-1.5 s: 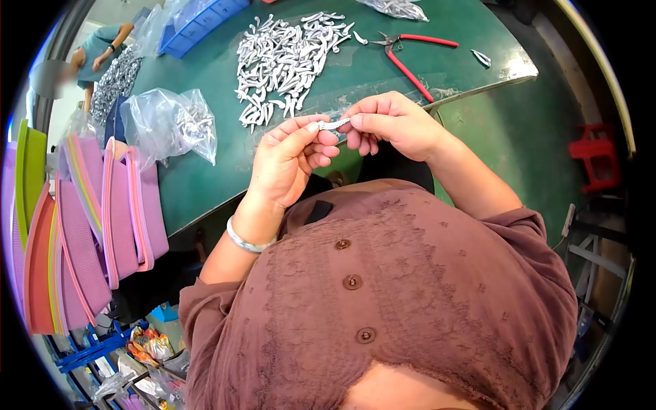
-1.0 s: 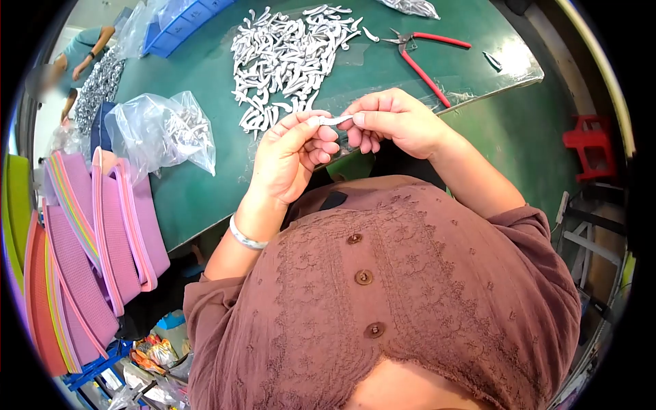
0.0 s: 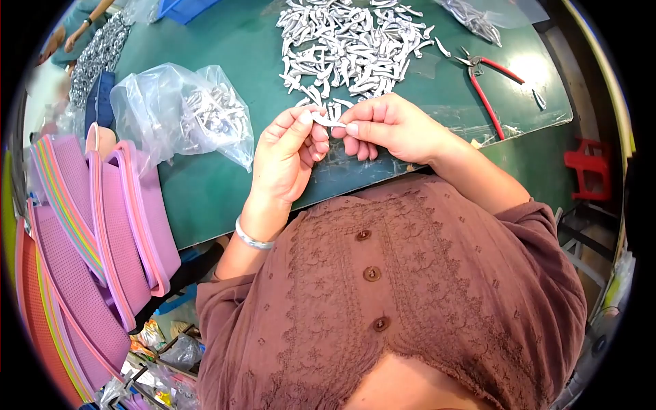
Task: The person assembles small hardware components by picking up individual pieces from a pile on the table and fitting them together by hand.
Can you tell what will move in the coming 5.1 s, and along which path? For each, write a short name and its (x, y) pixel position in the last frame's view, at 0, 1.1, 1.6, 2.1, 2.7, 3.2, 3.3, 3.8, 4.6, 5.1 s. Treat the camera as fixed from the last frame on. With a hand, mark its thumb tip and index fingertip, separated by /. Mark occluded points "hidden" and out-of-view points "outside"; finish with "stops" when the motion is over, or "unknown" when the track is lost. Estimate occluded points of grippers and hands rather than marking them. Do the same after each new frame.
small curved white metal piece: hidden hidden hidden (359, 94) (334, 109) (345, 100) (384, 69) outside hidden hidden
left hand: (305, 114)/(319, 111) (308, 114)/(317, 104) (305, 123)/(321, 100) (307, 123)/(321, 99) (330, 120)/(330, 100) (329, 118)/(332, 106) (319, 116)/(325, 106) (314, 117)/(325, 113) (314, 119)/(325, 113) (335, 107)/(340, 96)
right hand: (349, 126)/(340, 138) (373, 93)/(368, 86) (370, 91)/(372, 87) (363, 84)/(362, 85) (342, 106)/(343, 116) (367, 95)/(364, 102) (417, 52)/(414, 53) unknown

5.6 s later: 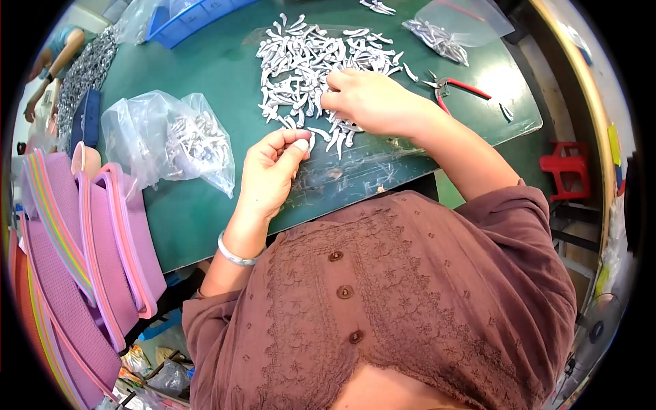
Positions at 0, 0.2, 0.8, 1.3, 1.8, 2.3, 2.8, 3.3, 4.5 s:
small curved white metal piece: hidden hidden (326, 109) (311, 124) (309, 126) (308, 135) (309, 138) (310, 138) hidden
right hand: (344, 111)/(333, 107) (348, 113)/(336, 115) (341, 98)/(338, 100) (328, 115)/(327, 118) (326, 117)/(325, 124) (328, 128)/(322, 125) (330, 134)/(320, 129) (330, 137)/(320, 129) (336, 142)/(335, 135)

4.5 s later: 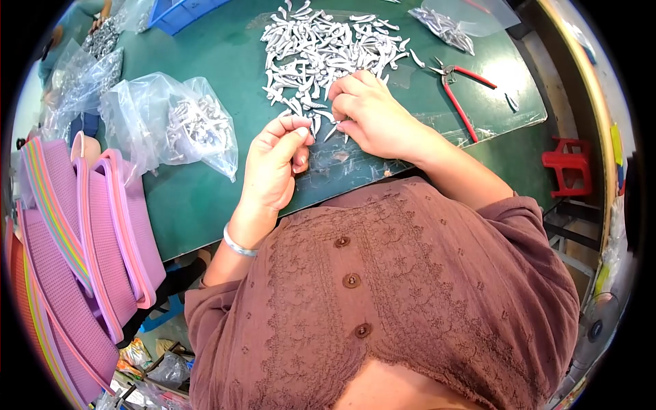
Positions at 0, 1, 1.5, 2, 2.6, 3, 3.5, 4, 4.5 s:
small curved white metal piece: (332, 131) (322, 125) (315, 123) (315, 123) (314, 127) (314, 126) (316, 126) stops
left hand: (303, 129)/(306, 123) (315, 128)/(320, 128) (296, 121)/(303, 127) (293, 124)/(307, 127) stops
right hand: (343, 123)/(342, 117) (335, 130)/(319, 95) (333, 122)/(319, 108) (331, 132)/(321, 117) (335, 129)/(324, 106) (336, 128)/(320, 103) (343, 124)/(321, 104) stops

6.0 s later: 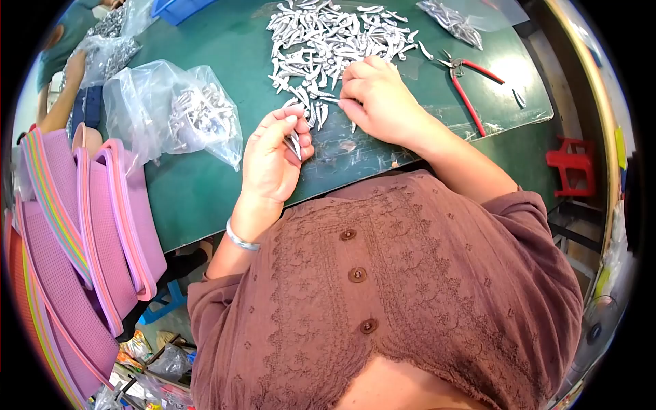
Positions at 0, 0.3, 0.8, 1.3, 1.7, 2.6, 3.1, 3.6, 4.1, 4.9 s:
small curved white metal piece: (330, 99) (319, 103) (326, 113) (324, 113) (324, 116) (324, 114) (289, 123) hidden hidden hidden
left hand: (291, 118)/(299, 112) (313, 107)/(327, 117) (304, 107)/(324, 124) (301, 111)/(324, 122) (305, 118)/(319, 111) (303, 112)/(315, 118) (266, 115)/(281, 110) (279, 115)/(288, 113) (303, 118)/(314, 114) (309, 122)/(314, 109)
right hand: (343, 107)/(348, 99) (337, 109)/(335, 104) (344, 109)/(336, 108) (343, 111)/(333, 107) (343, 117)/(334, 105) (349, 112)/(329, 92) (347, 103)/(334, 92) (330, 118)/(336, 111) (342, 115)/(344, 108) (346, 114)/(347, 107)

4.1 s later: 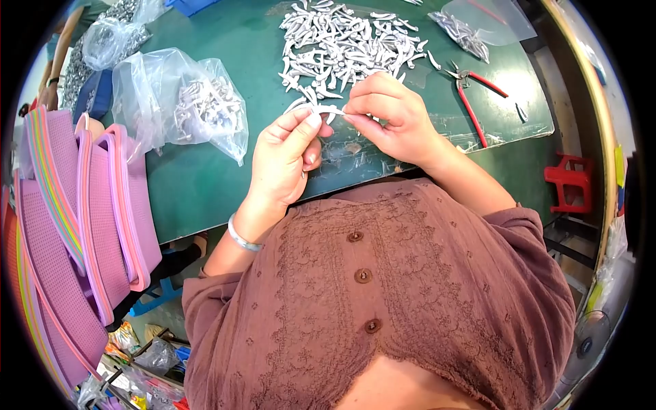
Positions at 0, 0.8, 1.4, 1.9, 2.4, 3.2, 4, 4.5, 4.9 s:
small curved white metal piece: (328, 110) (331, 113) (331, 118) (331, 119) (331, 117) (292, 143) hidden hidden hidden
small curved white metal piece: hidden hidden hidden hidden hidden (329, 122) (343, 109) (335, 118) (333, 118)
left hand: (313, 116)/(324, 114) (319, 121)/(324, 109) (320, 125)/(322, 103) (319, 124)/(322, 104) (318, 123)/(322, 103) (282, 118)/(294, 113) (323, 118)/(332, 117) (321, 121)/(327, 110) (316, 121)/(326, 111)
right hand: (352, 117)/(354, 110) (355, 116)/(358, 109) (358, 118)/(357, 112) (358, 117)/(356, 112) (359, 118)/(356, 113) (344, 117)/(336, 109) (351, 114)/(340, 107) (348, 122)/(339, 113) (348, 121)/(341, 115)

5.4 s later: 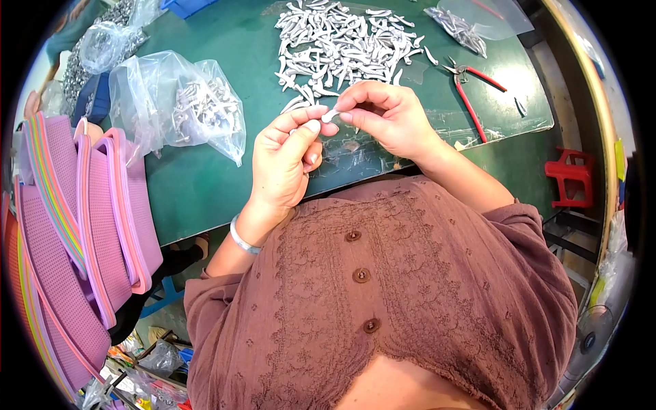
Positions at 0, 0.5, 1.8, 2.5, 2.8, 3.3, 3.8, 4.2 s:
right hand: (347, 114)/(343, 111) (348, 116)/(342, 104) (356, 113)/(342, 90) (355, 116)/(341, 91) (352, 117)/(338, 92) (353, 122)/(338, 101) (351, 129)/(338, 109) (349, 130)/(336, 108)

